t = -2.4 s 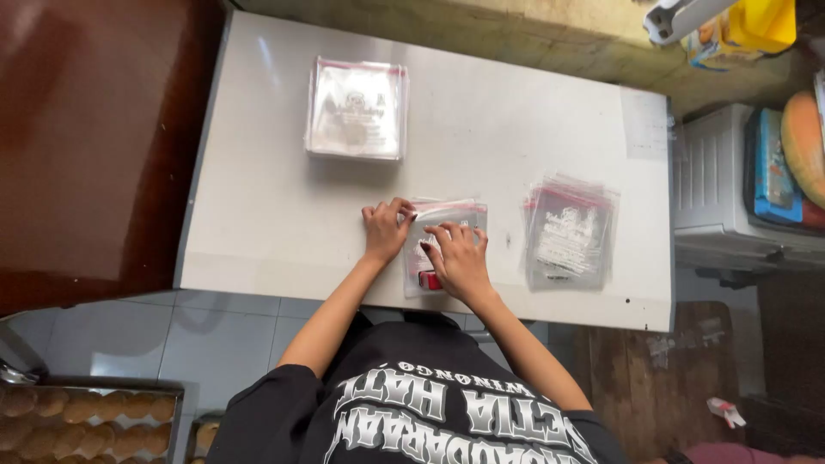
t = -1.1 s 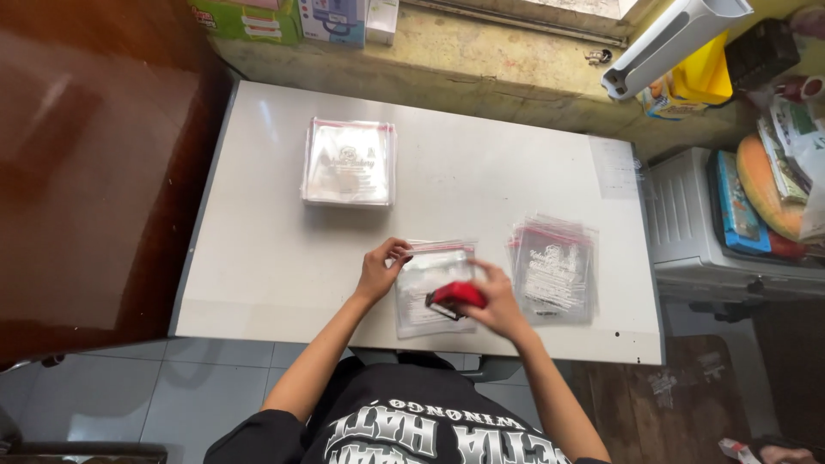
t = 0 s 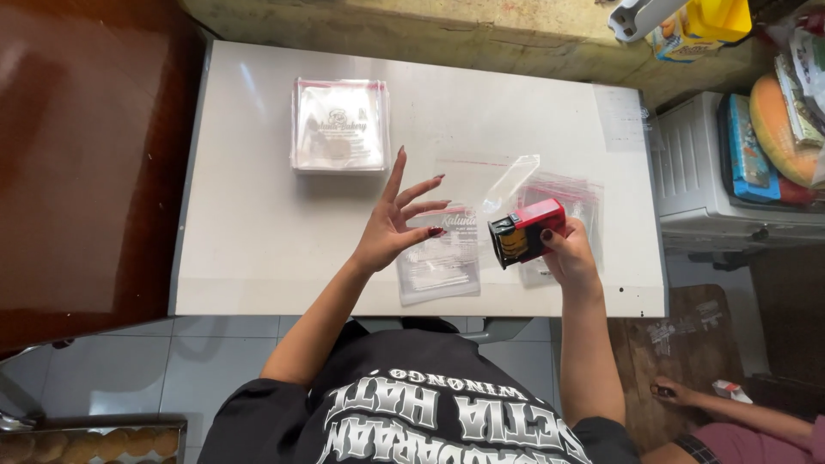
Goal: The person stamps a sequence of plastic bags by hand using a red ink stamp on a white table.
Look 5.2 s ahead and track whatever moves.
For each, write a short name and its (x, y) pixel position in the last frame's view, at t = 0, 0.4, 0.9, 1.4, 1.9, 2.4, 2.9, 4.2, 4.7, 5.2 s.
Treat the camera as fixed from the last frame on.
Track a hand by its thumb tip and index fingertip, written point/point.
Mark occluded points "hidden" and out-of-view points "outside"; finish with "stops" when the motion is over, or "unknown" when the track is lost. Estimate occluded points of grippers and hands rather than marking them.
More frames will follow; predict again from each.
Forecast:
red self-inking stamp: (527, 232) (540, 241) (554, 230) (596, 228) (585, 238) (533, 229) (415, 277) hidden hidden hidden
clear printed plastic bag: (480, 226) (500, 215) (534, 207) (566, 225) (561, 231) (556, 227) stops
left hand: (439, 229)/(402, 151) (434, 222)/(390, 149) (451, 238)/(427, 157) (418, 239)/(423, 195) (406, 240)/(411, 206) (401, 222)/(396, 213) (413, 290)/(421, 246) unknown
right hand: (541, 233)/(536, 223) (558, 242)/(550, 231) (564, 221)/(560, 218) (603, 217)/(603, 224) (581, 232)/(593, 234) (531, 235)/(544, 224) (416, 282)/(417, 275) (411, 297)/(401, 278) stops

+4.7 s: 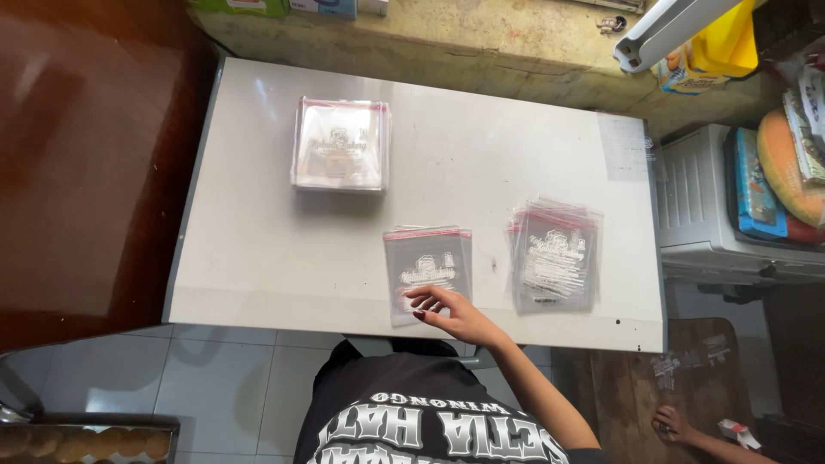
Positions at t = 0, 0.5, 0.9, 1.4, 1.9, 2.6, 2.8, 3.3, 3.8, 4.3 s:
red self-inking stamp: hidden hidden (353, 270) (451, 254) (503, 241) (487, 235) (485, 234) (487, 220) (492, 254) (482, 267)
right hand: (415, 315)/(407, 295) (418, 313)/(407, 295) (427, 273)/(417, 244) (459, 244)/(451, 218) (519, 250)/(504, 248) (498, 245)/(499, 218) (495, 242)/(498, 214) (498, 229)/(503, 207) (505, 251)/(497, 235) (496, 250)/(472, 240)

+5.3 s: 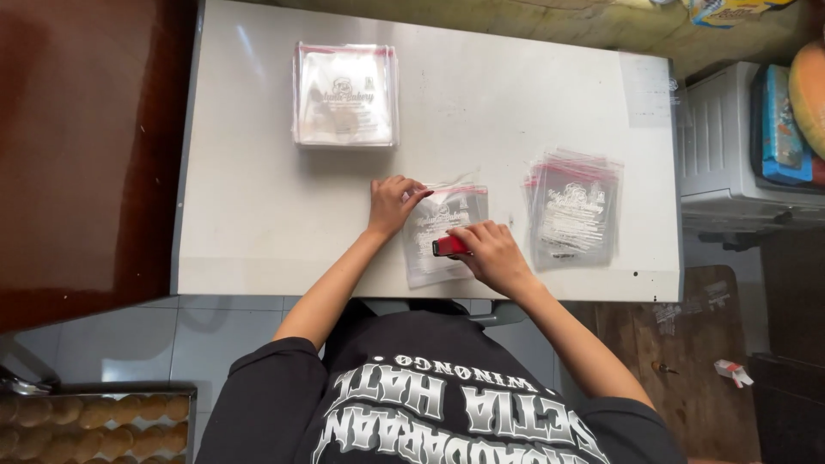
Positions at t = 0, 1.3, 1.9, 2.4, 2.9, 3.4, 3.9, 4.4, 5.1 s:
red self-inking stamp: (451, 245) (433, 262) (431, 260) (490, 219) (488, 215) (600, 209) (619, 211) (579, 200) (469, 231)
clear printed plastic bag: (446, 231) (446, 231) (448, 230) (446, 237) (454, 216) (574, 215) (588, 218) (606, 220) (616, 223)
left hand: (430, 194)/(425, 192) (430, 194)/(424, 192) (430, 196)/(425, 194) (431, 188)/(425, 186) (431, 174)/(428, 169) (414, 195)/(413, 180) (416, 207)/(411, 185) (416, 207)/(412, 183) (432, 219)/(419, 177)
right hand: (456, 254)/(451, 228) (436, 265)/(430, 247) (436, 267)/(429, 249) (495, 210)/(493, 193) (501, 200)/(493, 188) (612, 191)/(613, 189) (626, 198)/(645, 198) (602, 198)/(615, 181) (483, 256)/(488, 231)

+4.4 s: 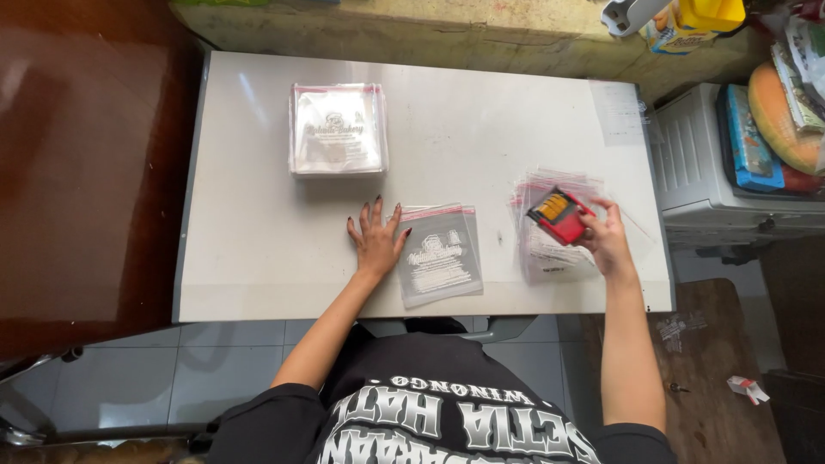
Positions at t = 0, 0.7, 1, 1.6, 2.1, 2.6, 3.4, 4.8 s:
red self-inking stamp: (561, 215) (457, 251) (445, 254) (444, 257) (447, 260) (455, 247) (471, 242) (431, 285)
clear printed plastic bag: (586, 232) (594, 234) (594, 234) (596, 240) (565, 233) (558, 229) stops
left hand: (406, 232)/(400, 209) (421, 241)/(406, 203) (459, 294)/(465, 262) (446, 281)/(445, 254) (449, 282)/(448, 255) (428, 252)/(414, 222) (409, 229)/(407, 218) (419, 219)/(419, 217)
right hand: (581, 212)/(592, 196) (472, 274)/(475, 250) (462, 275)/(461, 255) (593, 240)/(618, 230) (532, 249)/(550, 213) (465, 258)/(464, 233) (477, 253)/(478, 231) (437, 293)/(432, 272)

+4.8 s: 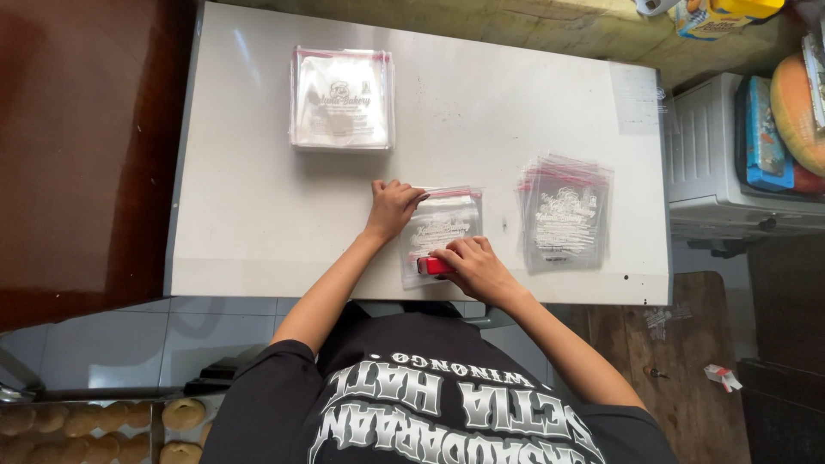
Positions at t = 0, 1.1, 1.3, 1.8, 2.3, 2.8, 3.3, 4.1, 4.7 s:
red self-inking stamp: (434, 266) (480, 230) (472, 231) (501, 216) (582, 218) (610, 202) (616, 201) (592, 204) (581, 193)
clear printed plastic bag: (442, 237) (447, 237) (446, 236) (475, 212) (509, 201) (510, 210) (512, 206) (564, 214) (566, 213)
left hand: (425, 197)/(426, 195) (428, 195)/(428, 195) (429, 191)/(431, 191) (424, 211)/(422, 186) (432, 227)/(433, 249) (424, 234)/(427, 244) (425, 234)/(427, 247) (393, 204)/(390, 185) (412, 207)/(412, 192)
right hand: (440, 273)/(436, 252) (485, 234)/(486, 215) (478, 232)/(477, 213) (511, 209)/(508, 193) (619, 198)/(600, 176) (664, 187)/(637, 154) (677, 187)/(644, 155) (595, 187)/(599, 185) (585, 187)/(596, 178)

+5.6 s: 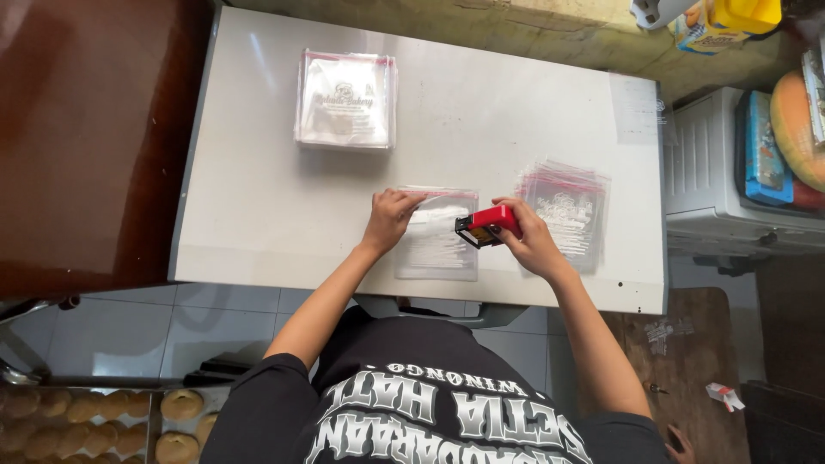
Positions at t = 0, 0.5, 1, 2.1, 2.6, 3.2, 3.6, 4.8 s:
red self-inking stamp: (487, 226) (426, 256) (417, 262) (474, 236) (526, 212) (587, 231) (604, 220) (528, 220)
clear printed plastic bag: (438, 233) (428, 232) (427, 230) (437, 228) (517, 202) (561, 223) stops
left hand: (418, 208)/(428, 199) (412, 202)/(411, 197) (411, 203)/(410, 197) (416, 190)/(420, 184) (425, 181)/(419, 160) (408, 205)/(407, 199) (418, 210)/(408, 195) (424, 206)/(427, 199)
right hand: (493, 230)/(494, 209) (433, 265)/(426, 243) (424, 269)/(416, 249) (476, 237)/(478, 220) (534, 208)/(537, 194) (591, 219)/(598, 216) (608, 213)/(620, 209) (531, 220)/(538, 203)

